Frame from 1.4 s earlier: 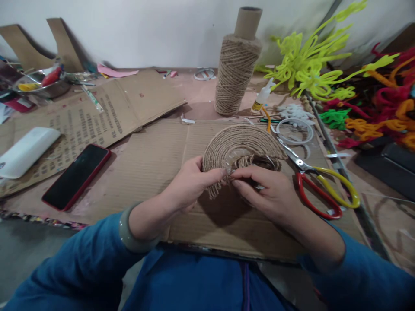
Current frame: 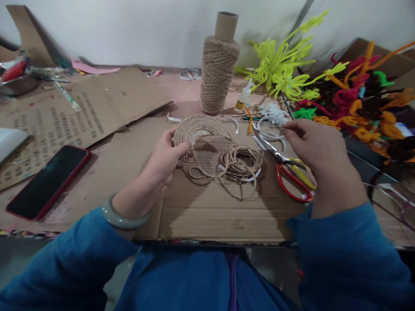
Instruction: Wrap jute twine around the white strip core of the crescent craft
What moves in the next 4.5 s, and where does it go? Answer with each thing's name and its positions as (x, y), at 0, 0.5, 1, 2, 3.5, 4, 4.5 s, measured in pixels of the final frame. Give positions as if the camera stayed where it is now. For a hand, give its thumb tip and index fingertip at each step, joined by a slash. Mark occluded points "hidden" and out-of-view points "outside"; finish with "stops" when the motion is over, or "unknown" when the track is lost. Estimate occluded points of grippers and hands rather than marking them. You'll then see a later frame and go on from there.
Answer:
jute twine crescent craft: (196, 128) (194, 136) (194, 145) stops
white tape roll: (270, 128) (269, 129) (280, 120) (201, 168) (221, 198) (225, 200) (225, 200)
left hand: (196, 145)/(186, 133) (185, 145)/(186, 136) (181, 135)/(184, 134) (196, 163)/(204, 173) (185, 187)/(186, 168) (56, 205)/(12, 184) (51, 205)/(17, 182)
right hand: (284, 133)/(283, 130) (277, 137)/(272, 133) (285, 126)/(281, 123) (225, 158)/(222, 163) (224, 181)/(222, 178) unknown

